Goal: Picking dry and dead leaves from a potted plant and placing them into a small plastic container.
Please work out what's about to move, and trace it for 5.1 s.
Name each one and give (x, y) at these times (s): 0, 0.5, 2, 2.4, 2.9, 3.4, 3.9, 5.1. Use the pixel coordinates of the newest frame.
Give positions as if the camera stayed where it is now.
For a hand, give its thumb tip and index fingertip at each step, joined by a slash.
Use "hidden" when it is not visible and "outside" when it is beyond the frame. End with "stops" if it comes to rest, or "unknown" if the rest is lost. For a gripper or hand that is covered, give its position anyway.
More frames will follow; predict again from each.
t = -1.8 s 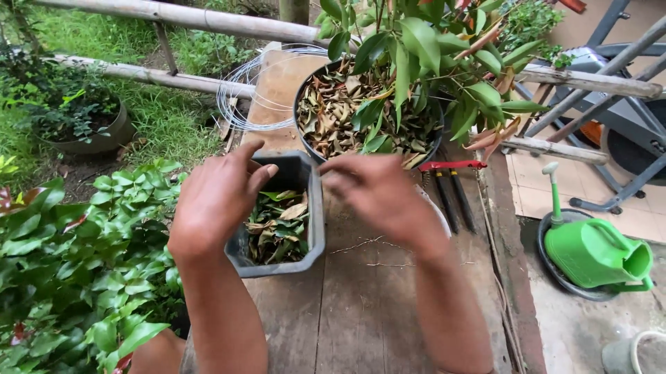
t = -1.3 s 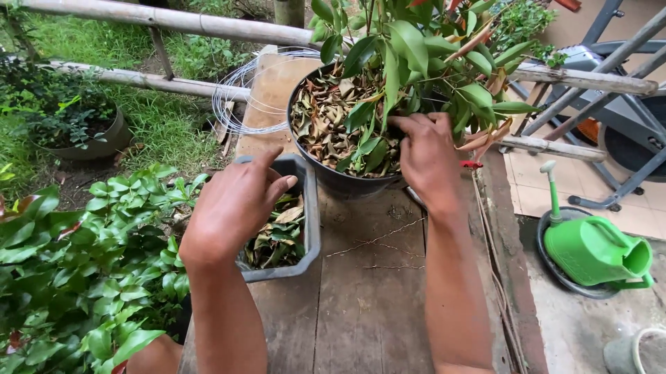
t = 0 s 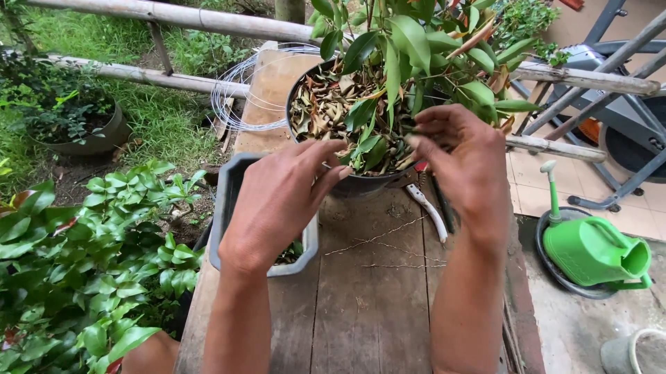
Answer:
curled brown dry leaf: hidden hidden hidden hidden (412, 133) (351, 179) hidden hidden
left hand: (346, 173)/(345, 147) (306, 166)/(300, 158) (296, 182)/(288, 153) (299, 184)/(291, 155) (317, 179)/(322, 148) (353, 170)/(351, 159) (284, 180)/(279, 166) (295, 177)/(284, 150)
right hand: (410, 146)/(415, 125) (427, 147)/(418, 129) (418, 135)/(419, 120) (411, 144)/(411, 136) (409, 131)/(412, 123) (385, 167)/(381, 137) (428, 154)/(407, 135) (401, 138)/(390, 124)

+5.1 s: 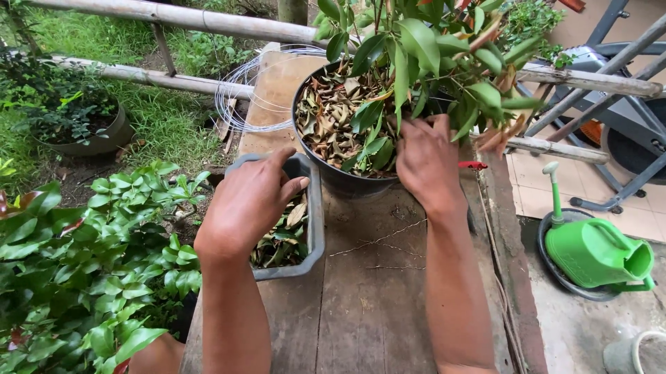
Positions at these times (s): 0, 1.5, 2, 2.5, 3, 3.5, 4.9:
curled pale green leaf: hidden (431, 119) (368, 149) hidden hidden hidden hidden
left hand: (300, 179)/(289, 152) (359, 171)/(360, 150) (354, 160)/(349, 139) (281, 185)/(284, 178) (295, 180)/(284, 156) (296, 179)/(289, 155) (302, 183)/(293, 157)
right hand: (406, 139)/(394, 126) (433, 123)/(437, 108) (398, 151)/(393, 132) (430, 145)/(412, 135) (429, 141)/(412, 122) (428, 144)/(411, 129) (408, 138)/(411, 127)

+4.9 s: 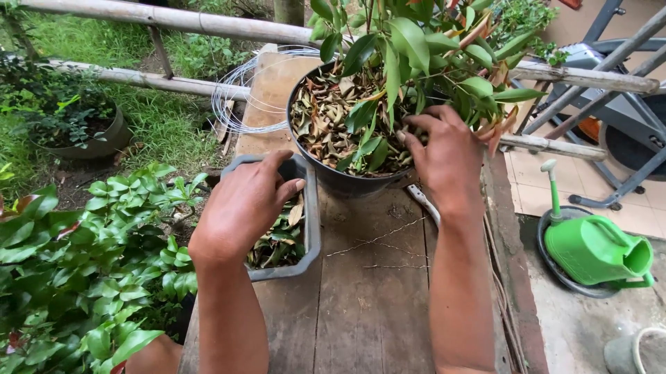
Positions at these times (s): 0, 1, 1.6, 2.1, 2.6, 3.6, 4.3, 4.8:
small tan dry leaf: hidden (405, 228) (405, 228) (405, 228) hidden hidden (313, 219) hidden
small dry leaf piece: hidden hidden (397, 135) (377, 167) (347, 185) hidden hidden hidden
left hand: (297, 184)/(287, 158) (296, 183)/(287, 157) (308, 182)/(302, 152) (380, 176)/(371, 160) (355, 204)/(353, 164) (295, 196)/(284, 168) (281, 182)/(265, 147) (288, 187)/(275, 144)
right hand: (402, 138)/(405, 127) (412, 134)/(409, 124) (393, 141)/(396, 131) (384, 174)/(389, 153) (348, 200)/(355, 183) (408, 233)/(406, 223) (315, 238)/(315, 221) (409, 151)/(411, 140)

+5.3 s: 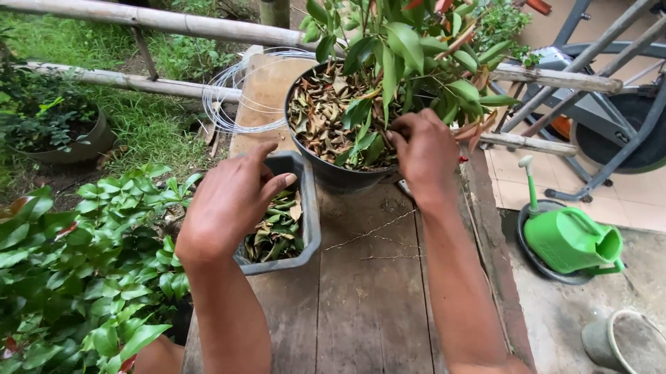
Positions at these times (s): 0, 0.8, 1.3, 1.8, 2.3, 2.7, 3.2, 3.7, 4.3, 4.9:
wilted dark green leaf: hidden hidden hidden hidden hidden hidden hidden (411, 113) (413, 111) (375, 158)
left hand: (292, 180)/(275, 142) (344, 175)/(335, 160) (277, 186)/(271, 159) (296, 178)/(282, 149) (290, 177)/(278, 145) (290, 177)/(278, 147) (288, 177)/(278, 146) (290, 181)/(280, 149) (312, 179)/(300, 149) (365, 167)/(361, 156)
right hand: (392, 133)/(392, 123) (342, 163)/(340, 154) (407, 137)/(393, 113) (394, 134)/(385, 117) (407, 128)/(403, 124) (393, 116)/(398, 129) (403, 127)/(392, 119) (427, 127)/(419, 106) (422, 111)/(427, 107) (393, 156)/(389, 137)

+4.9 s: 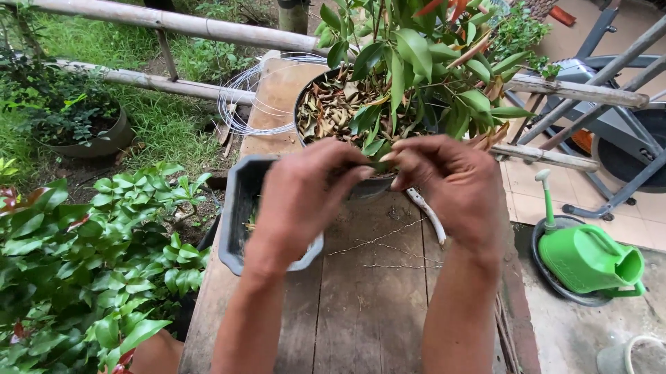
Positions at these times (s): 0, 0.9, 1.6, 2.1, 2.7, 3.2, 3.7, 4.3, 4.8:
left hand: (370, 174)/(366, 162) (289, 179)/(280, 155) (293, 176)/(283, 149) (296, 178)/(286, 151) (299, 179)/(289, 153) (302, 178)/(292, 151) (300, 179)/(290, 152) (302, 181)/(290, 155) (306, 183)/(299, 155)
right hand: (399, 163)/(396, 144) (410, 137)/(401, 126) (413, 140)/(398, 129) (404, 128)/(396, 113) (412, 159)/(409, 144) (411, 152)/(403, 144) (410, 149)/(404, 139) (399, 179)/(391, 164) (414, 143)/(413, 136)

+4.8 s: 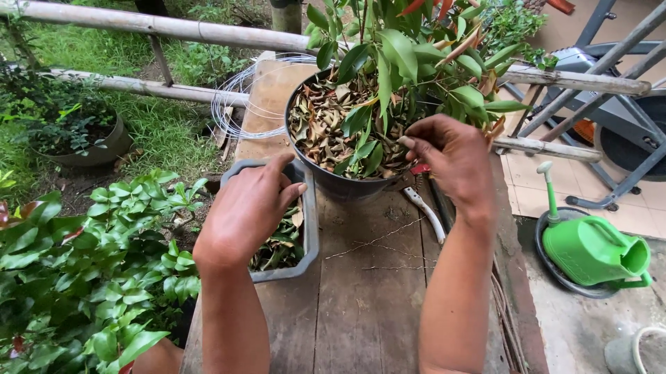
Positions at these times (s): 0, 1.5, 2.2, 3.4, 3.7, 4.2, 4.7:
left hand: (298, 189)/(291, 160) (325, 184)/(321, 147) (328, 189)/(323, 152) (315, 187)/(316, 148) stops
right hand: (407, 143)/(407, 135) (431, 155)/(405, 137) (413, 149)/(395, 133) (440, 161)/(409, 147) (414, 140)/(403, 139) (408, 136)/(413, 132) (403, 140)/(409, 138)

